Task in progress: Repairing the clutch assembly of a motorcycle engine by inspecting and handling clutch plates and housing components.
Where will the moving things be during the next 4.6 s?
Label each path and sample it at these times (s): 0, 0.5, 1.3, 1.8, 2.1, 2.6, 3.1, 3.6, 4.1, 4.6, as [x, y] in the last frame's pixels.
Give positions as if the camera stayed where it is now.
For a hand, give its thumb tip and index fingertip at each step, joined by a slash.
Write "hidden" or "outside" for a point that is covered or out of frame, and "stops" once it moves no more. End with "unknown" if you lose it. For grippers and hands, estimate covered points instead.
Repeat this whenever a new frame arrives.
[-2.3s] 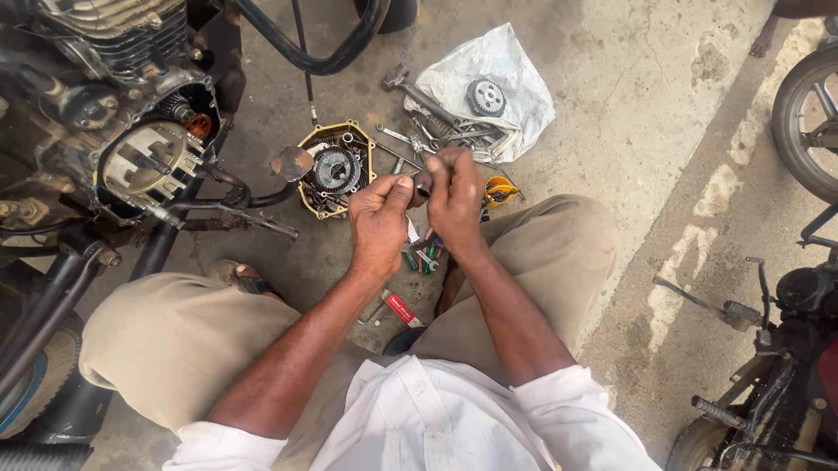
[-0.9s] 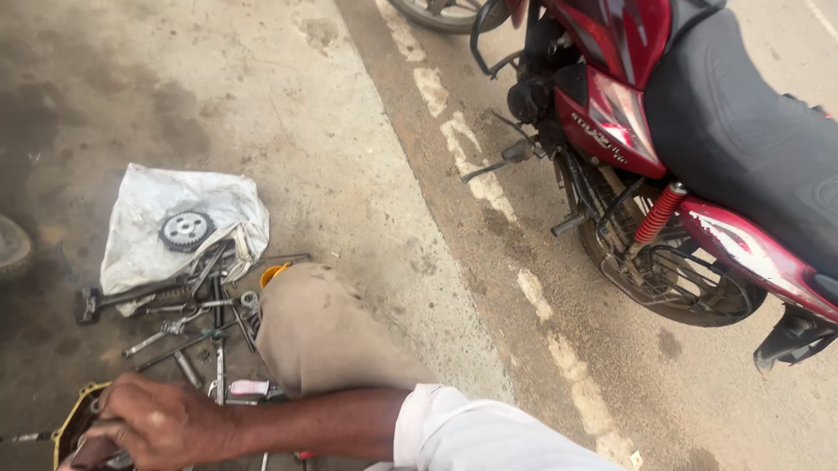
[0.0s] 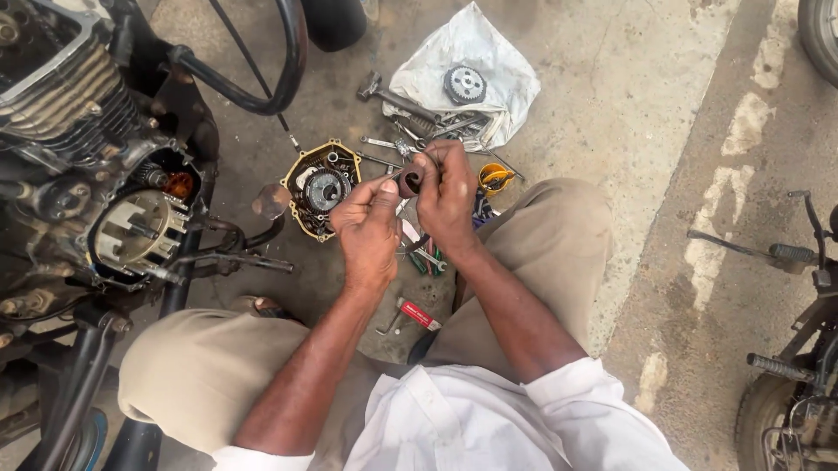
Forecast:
thin metal clutch plate ring: [409, 207] [402, 216] [375, 232] [397, 226] [413, 222] [406, 215] [410, 219] stops
curled piece of brown sandpaper: [411, 181] [410, 190] [392, 202] [400, 194] [418, 194] [408, 190] [415, 195] [418, 207] stops
left hand: [388, 183]/[399, 182] [381, 191]/[391, 188] [330, 187]/[347, 211] [381, 204]/[392, 211] [394, 197]/[412, 194] [391, 189]/[409, 189] [391, 185]/[408, 189] [375, 190]/[399, 174] [396, 194]/[412, 176] [407, 192]/[420, 183]
right hand: [420, 166]/[425, 166] [412, 178]/[417, 178] [397, 204]/[403, 191] [401, 185]/[414, 188] [421, 174]/[428, 175] [423, 168]/[426, 169] [423, 166]/[429, 167] [425, 186]/[434, 186] stops

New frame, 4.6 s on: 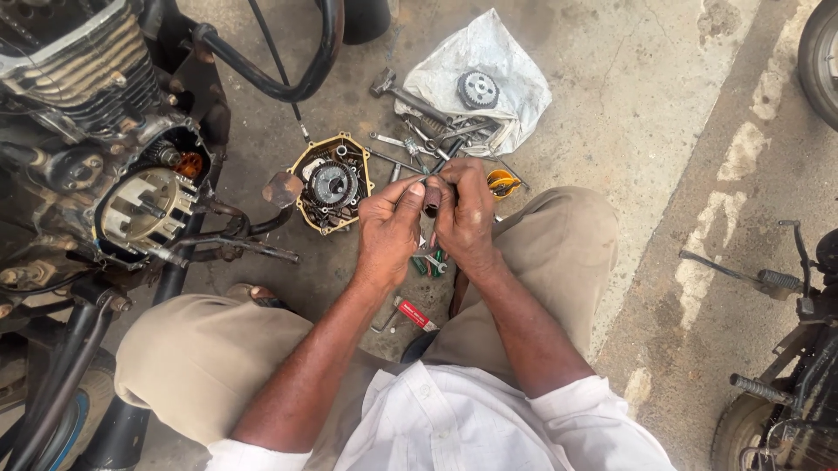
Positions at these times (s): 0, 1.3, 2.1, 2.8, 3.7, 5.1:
thin metal clutch plate ring: [427, 212] [426, 209] [427, 207] [421, 196] [425, 206] [431, 208]
curled piece of brown sandpaper: [432, 199] [435, 177] [435, 178] [428, 176] [426, 181] [426, 201]
left hand: [420, 187]/[433, 179] [416, 190]/[431, 184] [416, 188]/[426, 173] [414, 185]/[427, 167] [397, 182]/[427, 181] [401, 179]/[426, 174]

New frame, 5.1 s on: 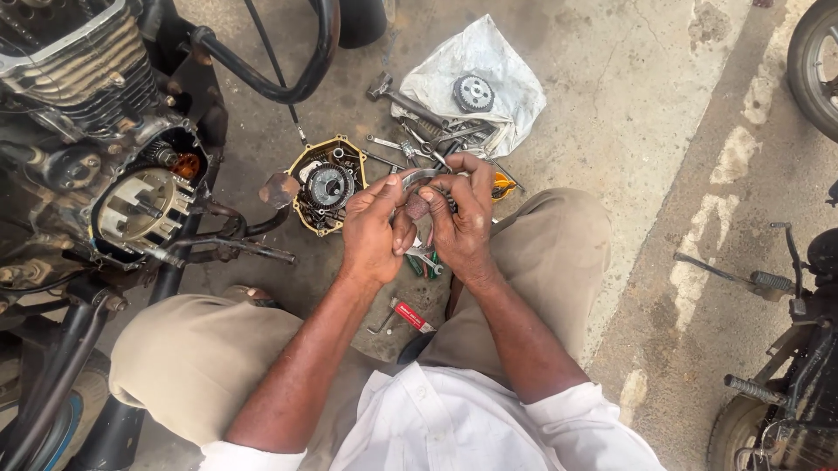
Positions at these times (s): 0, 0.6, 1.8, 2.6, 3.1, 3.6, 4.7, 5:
thin metal clutch plate ring: [424, 209] [423, 230] stops
curled piece of brown sandpaper: [419, 203] [424, 210] [422, 219] [422, 207] [428, 206] [424, 215] [427, 223] [427, 214]
left hand: [394, 181]/[419, 177] [405, 208]/[421, 194] [411, 208]/[420, 202] [410, 202]/[418, 197] [413, 208]/[420, 203] [412, 200]/[423, 195] stops

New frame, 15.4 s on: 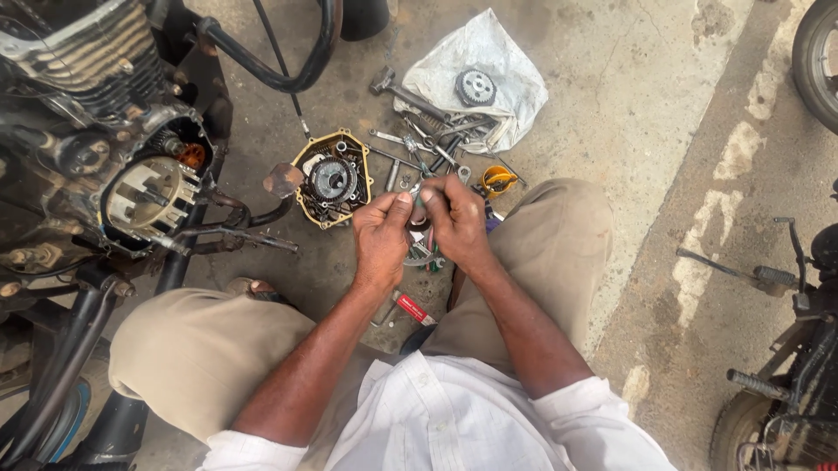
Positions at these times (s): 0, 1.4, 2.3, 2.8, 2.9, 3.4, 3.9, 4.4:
thin metal clutch plate ring: [418, 226] [421, 222] [414, 206] [428, 210] [423, 215] [426, 218] [420, 224] [415, 222]
curled piece of brown sandpaper: [419, 213] [422, 205] [419, 179] [429, 179] [427, 194] [428, 196] [417, 205] [411, 201]
left hand: [408, 193]/[420, 202] [408, 188]/[416, 193] [406, 176]/[415, 179] [418, 182]/[425, 190] [414, 180]/[422, 187] [417, 183]/[428, 197] [403, 178]/[410, 200] [405, 179]/[415, 195]
right hand: [427, 188]/[428, 187] [426, 180]/[428, 177] [429, 171]/[431, 170] [432, 166]/[433, 167] [436, 170]/[437, 171] [428, 172]/[434, 171] [419, 181]/[426, 183] [419, 180]/[428, 180]

